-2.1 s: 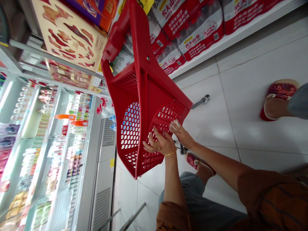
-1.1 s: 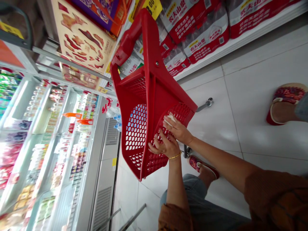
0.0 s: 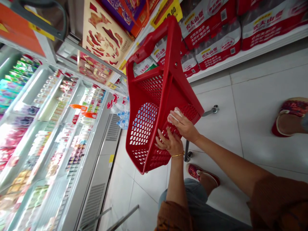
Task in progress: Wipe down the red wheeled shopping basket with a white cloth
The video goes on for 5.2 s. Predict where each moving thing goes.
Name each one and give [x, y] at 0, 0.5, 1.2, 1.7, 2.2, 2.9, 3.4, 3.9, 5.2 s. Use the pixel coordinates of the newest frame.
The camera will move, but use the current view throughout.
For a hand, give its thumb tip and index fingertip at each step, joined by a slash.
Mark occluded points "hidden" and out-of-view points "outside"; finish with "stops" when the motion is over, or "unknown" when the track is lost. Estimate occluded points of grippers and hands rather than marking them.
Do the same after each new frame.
red wheeled shopping basket: [161, 106] [160, 109] [160, 110] [160, 109] [160, 108] [160, 110] [159, 108] hidden [158, 113]
small white cloth: [175, 115] [175, 121] [174, 121] [166, 117] [177, 121] [176, 120] [185, 131] [176, 118] [163, 114]
right hand: [175, 124]/[169, 117] [177, 130]/[170, 124] [178, 130]/[169, 122] [168, 127]/[161, 120] [177, 130]/[172, 124] [174, 131]/[171, 124] [186, 138]/[181, 133] [176, 130]/[173, 124] [167, 126]/[158, 121]

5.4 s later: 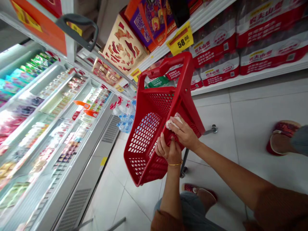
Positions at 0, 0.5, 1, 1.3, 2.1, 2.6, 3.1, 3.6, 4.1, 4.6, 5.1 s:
red wheeled shopping basket: [164, 119] [160, 122] [159, 124] [160, 123] [162, 121] [162, 121] [163, 122] [164, 120] [164, 119] [163, 117] [163, 114]
small white cloth: [173, 122] [172, 129] [175, 131] [174, 127] [174, 123] [175, 114] [176, 124] [183, 131] [184, 134] [187, 139] [185, 131]
left hand: [174, 140]/[174, 138] [170, 145]/[171, 143] [174, 142]/[172, 137] [175, 136]/[172, 131] [175, 135]/[175, 134] [177, 136]/[172, 132] [177, 136]/[173, 133] [176, 136]/[174, 133] [177, 135]/[174, 133] [176, 140]/[174, 135] [179, 140]/[176, 135]
right hand: [175, 131]/[168, 124] [176, 138]/[168, 133] [178, 140]/[174, 132] [175, 137]/[169, 130] [175, 133]/[172, 124] [174, 126]/[168, 116] [178, 130]/[173, 121] [184, 138]/[180, 129] [182, 143]/[180, 136] [190, 146]/[183, 141] [180, 141]/[177, 134]

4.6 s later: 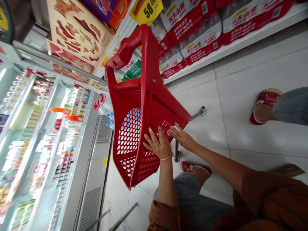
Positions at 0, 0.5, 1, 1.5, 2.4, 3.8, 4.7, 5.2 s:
red wheeled shopping basket: [143, 112] [144, 108] [143, 105] stops
small white cloth: [174, 130] [170, 123] [174, 125] [179, 127] [176, 125] [168, 118] [177, 123] [176, 120]
left hand: [162, 134]/[159, 129] [165, 133]/[162, 128] [166, 131]/[162, 128] [166, 131]/[162, 129] [166, 134]/[164, 128] [167, 129]/[166, 122] [167, 127]/[165, 125] [170, 125]/[165, 124]
right hand: [178, 136]/[169, 133] [167, 133]/[161, 127] [174, 133]/[169, 129] [181, 135]/[174, 130] [178, 132]/[171, 127] [170, 127]/[163, 121] [180, 129]/[174, 125] [177, 129]/[172, 123]

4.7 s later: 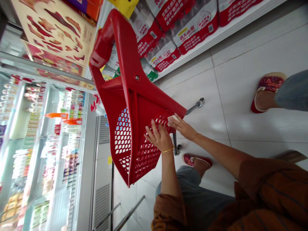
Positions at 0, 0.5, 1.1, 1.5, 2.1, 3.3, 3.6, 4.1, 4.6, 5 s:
red wheeled shopping basket: [135, 105] [135, 105] [135, 105] [135, 107] [135, 109] [133, 111] [132, 113] [126, 127] [128, 132] [128, 138]
small white cloth: [174, 120] [172, 117] [171, 118] [176, 117] [163, 112] [152, 107] [159, 108] [137, 107] [137, 98] [136, 97]
left hand: [163, 126]/[161, 123] [166, 123]/[161, 122] [165, 123]/[161, 122] [165, 123]/[162, 122] [164, 124]/[162, 122] [150, 118]/[130, 116] [151, 119]/[131, 116] [150, 122]/[137, 115] [156, 122]/[139, 116] [157, 130]/[138, 123]
right hand: [177, 126]/[170, 123] [174, 126]/[167, 121] [173, 125]/[166, 120] [177, 125]/[171, 120] [166, 120]/[158, 115] [155, 118]/[145, 110] [163, 116]/[153, 111] [147, 119]/[131, 118] [149, 108]/[131, 108] [150, 109]/[132, 108]

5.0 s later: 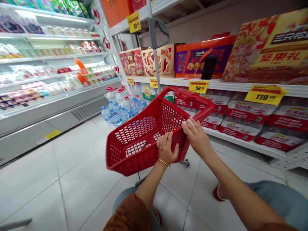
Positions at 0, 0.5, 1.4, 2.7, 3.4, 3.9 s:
red wheeled shopping basket: [155, 133] [154, 136] [158, 135] [161, 134] [162, 132] [159, 131]
small white cloth: [188, 123] [186, 130] [192, 135] [189, 136] [184, 148] [190, 140]
left hand: [176, 144]/[171, 132] [171, 142]/[168, 135] [183, 141]/[182, 130] [180, 140]/[178, 130] [181, 142]/[176, 132] [175, 151]/[179, 143]
right hand: [187, 132]/[181, 125] [185, 137]/[178, 128] [185, 142]/[188, 137] [182, 140]/[192, 134] [181, 152]/[188, 146] [185, 145]/[193, 137]

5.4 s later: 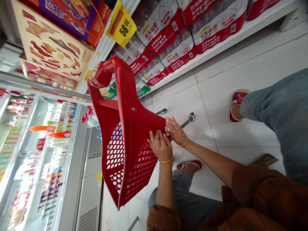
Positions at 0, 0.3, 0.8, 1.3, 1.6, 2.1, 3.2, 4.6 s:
red wheeled shopping basket: [128, 130] [128, 130] [128, 129] [128, 129] [128, 130] [126, 130] [127, 130] [127, 137]
small white cloth: [168, 126] [172, 128] [169, 125] [173, 128] [176, 130] [170, 125] [173, 129] [168, 127]
left hand: [164, 136]/[161, 130] [164, 136]/[160, 130] [168, 135]/[168, 129] [168, 133]/[168, 128] [167, 133]/[169, 128] [167, 131]/[169, 127] [164, 138]/[154, 130] [164, 132]/[162, 127]
right hand: [169, 131]/[166, 123] [173, 132]/[170, 124] [169, 131]/[168, 122] [173, 131]/[172, 123] [176, 132]/[175, 123] [171, 129]/[167, 120] [173, 129]/[169, 121] [168, 128]/[164, 119]

